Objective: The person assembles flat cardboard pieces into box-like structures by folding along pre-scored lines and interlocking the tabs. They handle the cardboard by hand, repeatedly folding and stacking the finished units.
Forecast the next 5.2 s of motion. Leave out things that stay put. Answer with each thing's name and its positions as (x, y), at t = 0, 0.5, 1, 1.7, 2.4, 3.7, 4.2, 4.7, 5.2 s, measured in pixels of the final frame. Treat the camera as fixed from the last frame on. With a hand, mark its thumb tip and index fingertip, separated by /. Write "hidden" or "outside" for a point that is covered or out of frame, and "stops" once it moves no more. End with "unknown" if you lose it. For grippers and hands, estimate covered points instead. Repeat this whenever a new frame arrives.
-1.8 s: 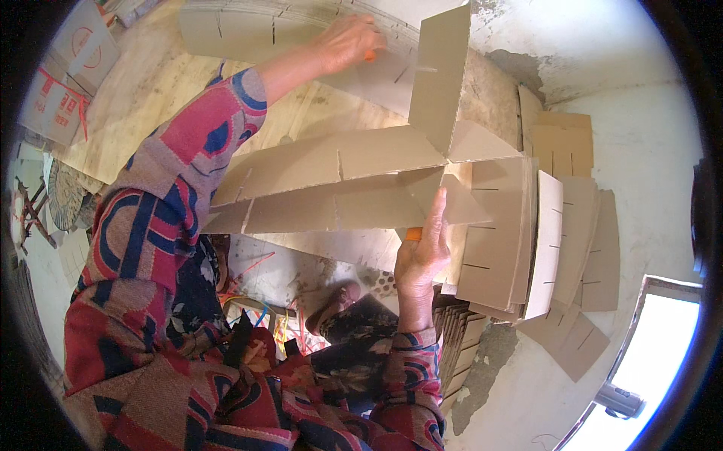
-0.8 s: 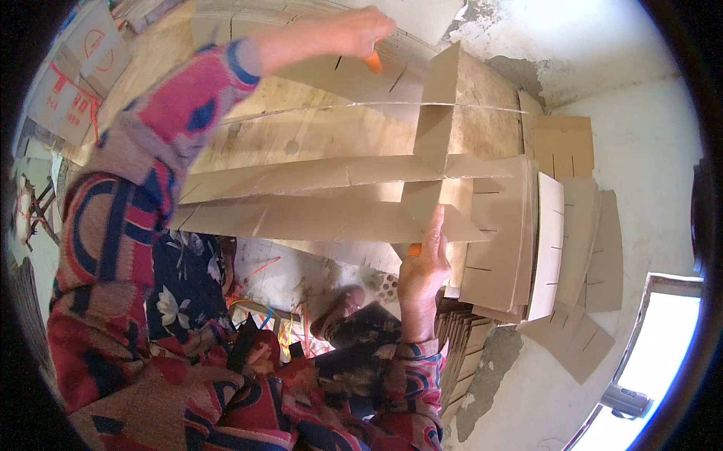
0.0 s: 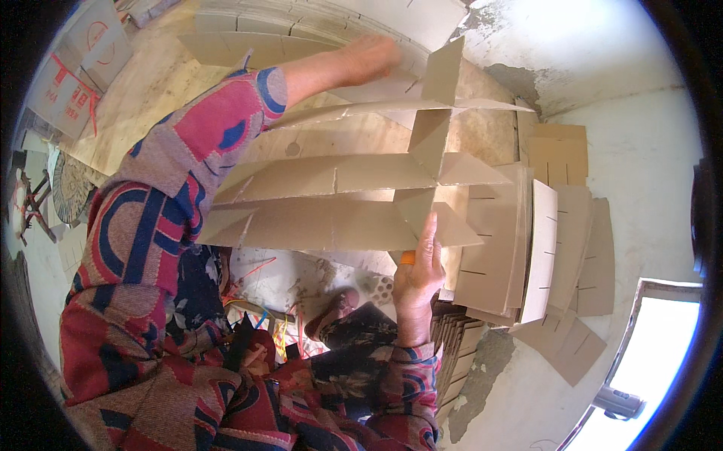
cardboard divider grid: (361, 175) (363, 177) (364, 178) (348, 192) (359, 194) (359, 194) (359, 194) (359, 194) (312, 171)
long slotted cardboard strip: (345, 109) (348, 112) (345, 112) (322, 143) (332, 134) hidden hidden hidden hidden
long slotted cardboard strip: (299, 54) (303, 53) (288, 65) (319, 88) (304, 66) stops
short slotted cardboard strip: hidden hidden hidden hidden (490, 227) hidden (482, 190) (424, 188) (408, 186)
short slotted cardboard strip: hidden hidden hidden hidden hidden (425, 234) (270, 193) (169, 196) (169, 196)
left hand: (383, 69)/(383, 66) (389, 78)/(387, 77) (392, 93)/(390, 88) (384, 76)/(383, 59) (285, 107)/(302, 99) (383, 239)/(382, 210) (262, 171)/(262, 148) (283, 200)/(293, 163) (323, 227)/(321, 224)
right hand: (417, 248)/(435, 212) (417, 252)/(441, 213) (424, 253)/(441, 215) (431, 272)/(439, 233) (492, 273)/(507, 274) (451, 275)/(463, 250) (477, 278)/(497, 246) (444, 267)/(482, 218) (429, 250)/(463, 198)

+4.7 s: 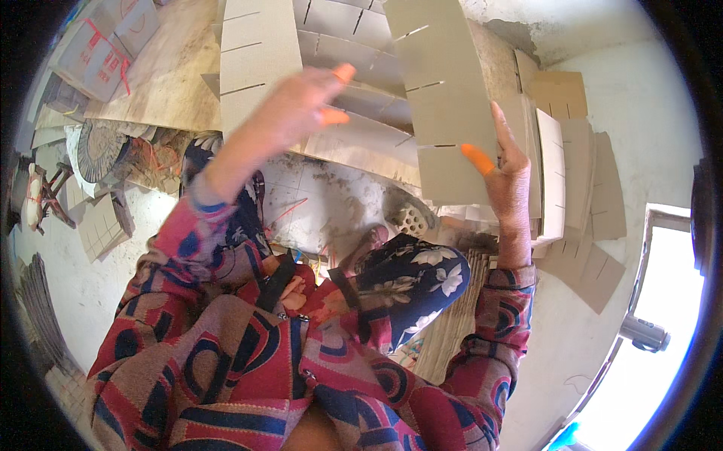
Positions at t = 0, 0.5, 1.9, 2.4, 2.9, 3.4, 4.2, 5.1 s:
cardboard divider grid: (367, 99) (342, 100) (350, 84) (362, 92) (356, 96) (356, 96) (314, 88) (352, 93)
short slotted cardboard strip: (443, 96) (429, 97) (402, 94) (400, 104) (392, 114) hidden hidden (404, 115)
short slotted cardboard strip: (260, 56) (260, 56) (260, 56) (260, 56) (260, 56) (280, 39) (331, 68) (339, 81)
left hand: (330, 105)/(338, 74) (360, 137)/(358, 135) (366, 135)/(362, 137) (365, 130)/(368, 130) (355, 129)/(357, 103) (293, 129)/(288, 97) (311, 122)/(302, 124) (310, 123)/(311, 117)
right hand: (470, 150)/(493, 106) (455, 139)/(476, 93) (418, 137)/(426, 92) (417, 120)/(413, 97) (390, 98)/(414, 75) (329, 69)/(355, 32) (397, 126)/(407, 86) (363, 146)/(365, 107)

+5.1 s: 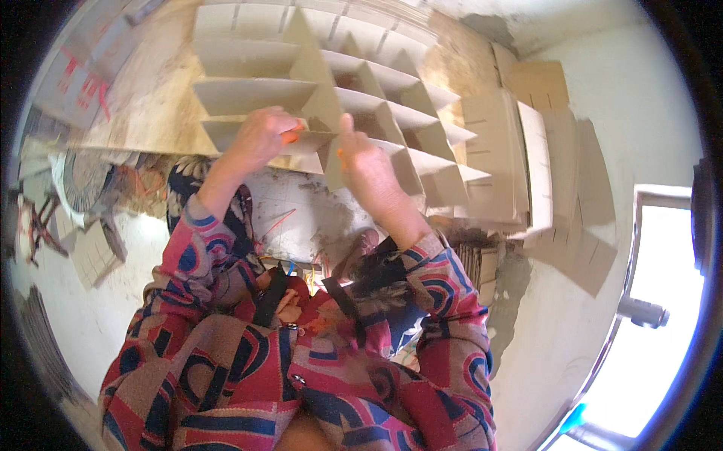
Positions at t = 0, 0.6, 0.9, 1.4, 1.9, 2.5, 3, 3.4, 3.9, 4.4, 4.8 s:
cardboard divider grid: (333, 104) (348, 115) (348, 115) (348, 115) (280, 97) (331, 93) (339, 104) (350, 128) (465, 263) (485, 327) hidden
short slotted cardboard strip: (320, 96) (324, 114) (324, 114) (324, 114) hidden hidden hidden hidden hidden hidden hidden
short slotted cardboard strip: (493, 152) (493, 152) (488, 148) (534, 89) (289, 72) (273, 101) (280, 124) hidden hidden hidden hidden
left hand: (294, 138)/(294, 132) (269, 82)/(276, 56) (253, 124)/(264, 96) (245, 141)/(244, 102) (253, 135)/(249, 126) (262, 129)/(260, 120) (258, 116)/(263, 80) (273, 94)/(275, 81) (366, 209)/(388, 175) (345, 199)/(367, 178) (325, 193)/(343, 170)
right hand: (348, 157)/(348, 119) (504, 175)/(511, 167) (503, 186)/(509, 184) (532, 155)/(547, 142) (322, 111)/(330, 56) (285, 122)/(282, 92) (371, 70)/(402, 59) (326, 114)/(334, 98) (487, 335)/(498, 320) (487, 342)/(500, 337) (511, 209)/(520, 207)

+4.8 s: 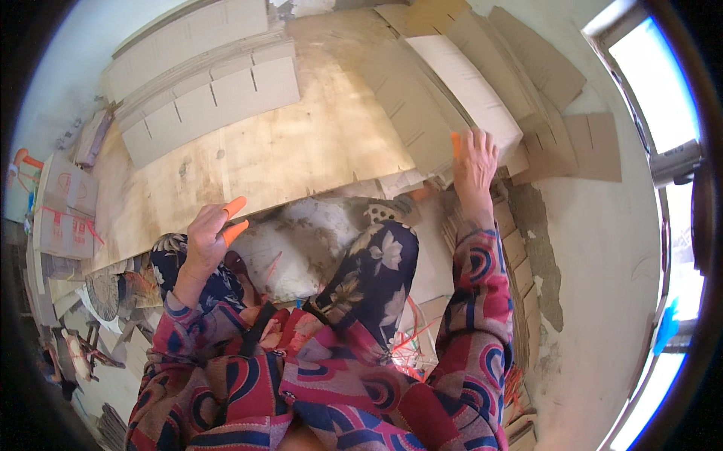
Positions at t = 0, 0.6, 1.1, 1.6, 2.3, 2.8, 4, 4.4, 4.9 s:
bundle of short cardboard strips: (503, 73) (503, 73) (503, 73) (503, 73) (486, 62) (484, 63) (391, 78) (386, 108) (392, 109)
left hand: (243, 227)/(240, 202) (224, 230)/(218, 209) (235, 224)/(231, 203) (269, 214)/(270, 194) (307, 212)/(310, 193) (304, 209)/(307, 190) (427, 163)/(402, 107) (340, 138)/(339, 126) (232, 94)/(223, 68)
right hand: (458, 143)/(466, 134) (440, 134)/(454, 122) (495, 162)/(487, 114) (503, 155)/(499, 113) (504, 103)/(535, 86) (506, 106)/(527, 85) (433, 124)/(444, 78) (409, 145)/(425, 127) (407, 147)/(427, 128)

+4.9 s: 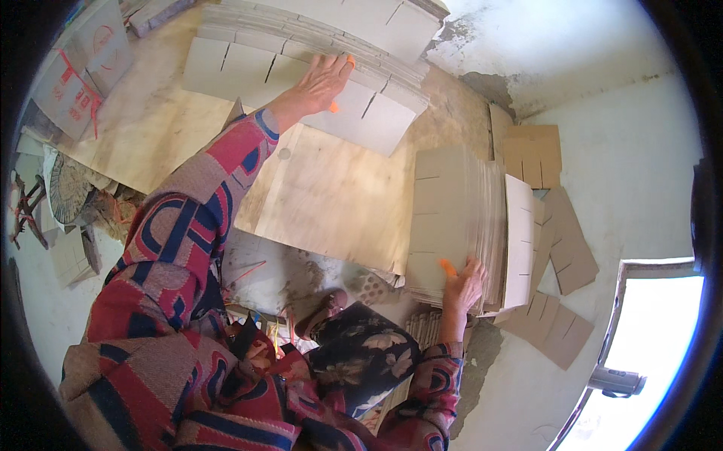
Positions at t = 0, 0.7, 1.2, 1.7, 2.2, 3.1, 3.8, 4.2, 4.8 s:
long slotted cardboard strip: (296, 88) (287, 128) (268, 145) (262, 162) (262, 167) (290, 191) (291, 220) (296, 198) (278, 174)
short slotted cardboard strip: (438, 220) (464, 153) (428, 126) (411, 128) (393, 136) (426, 143) (412, 140) (419, 127) (403, 106)
bundle of long cardboard strips: (356, 17) (356, 17) (356, 17) (356, 17) (356, 17) (356, 17) (355, 19) (359, 17) outside
left hand: (332, 94)/(346, 63) (343, 130)/(340, 132) (346, 164)/(345, 165) (346, 180)/(347, 181) (335, 179)/(336, 178) (319, 104)/(339, 63) outside outside outside
right hand: (443, 261)/(469, 258) (453, 223)/(479, 214) (420, 206)/(450, 186) (400, 206)/(428, 183) (386, 210)/(413, 183) (392, 221)/(413, 198) (384, 228)/(402, 215) (385, 208)/(407, 199) (395, 180)/(413, 157)

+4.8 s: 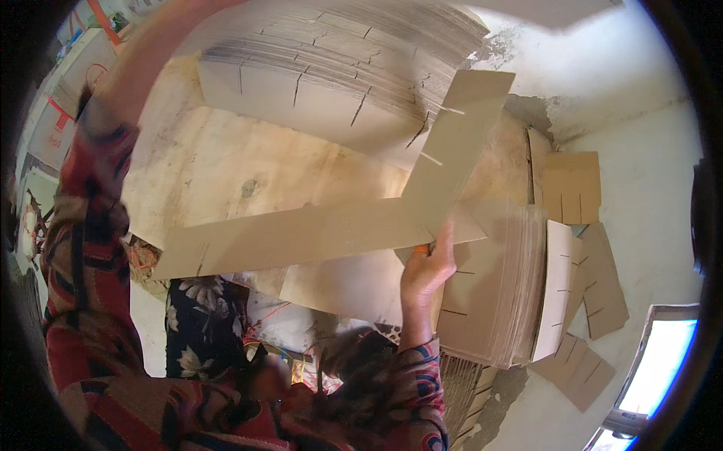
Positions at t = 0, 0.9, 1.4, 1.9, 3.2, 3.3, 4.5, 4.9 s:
long slotted cardboard strip: (311, 237) (339, 305) (337, 306) (347, 300) (327, 297) (329, 291) (340, 293) (340, 298)
short slotted cardboard strip: (452, 158) (489, 214) (477, 216) (488, 233) (449, 242) (449, 228) (453, 215) (445, 233)
bundle of long cardboard strips: (497, 9) (346, 146) (334, 158) (302, 189) stops
long slotted cardboard strip: hidden hidden (316, 130) (330, 129) (340, 210) (351, 225) (361, 244) (361, 253)
long slotted cardboard strip: hidden hidden hidden hidden (312, 150) (312, 150) (326, 135) (327, 158)
left hand: outside (334, 131)/(354, 102) (363, 154)/(387, 105) (374, 135)/(393, 102) (395, 236)/(393, 237) (392, 241)/(386, 237) (396, 148)/(394, 148) (415, 173)/(411, 167)
right hand: (440, 243)/(461, 219) (448, 301)/(486, 283) (442, 307)/(475, 286) (445, 311)/(479, 292) (424, 320)/(457, 297) (420, 317)/(452, 291) (420, 316)/(446, 292) (420, 326)/(448, 294)

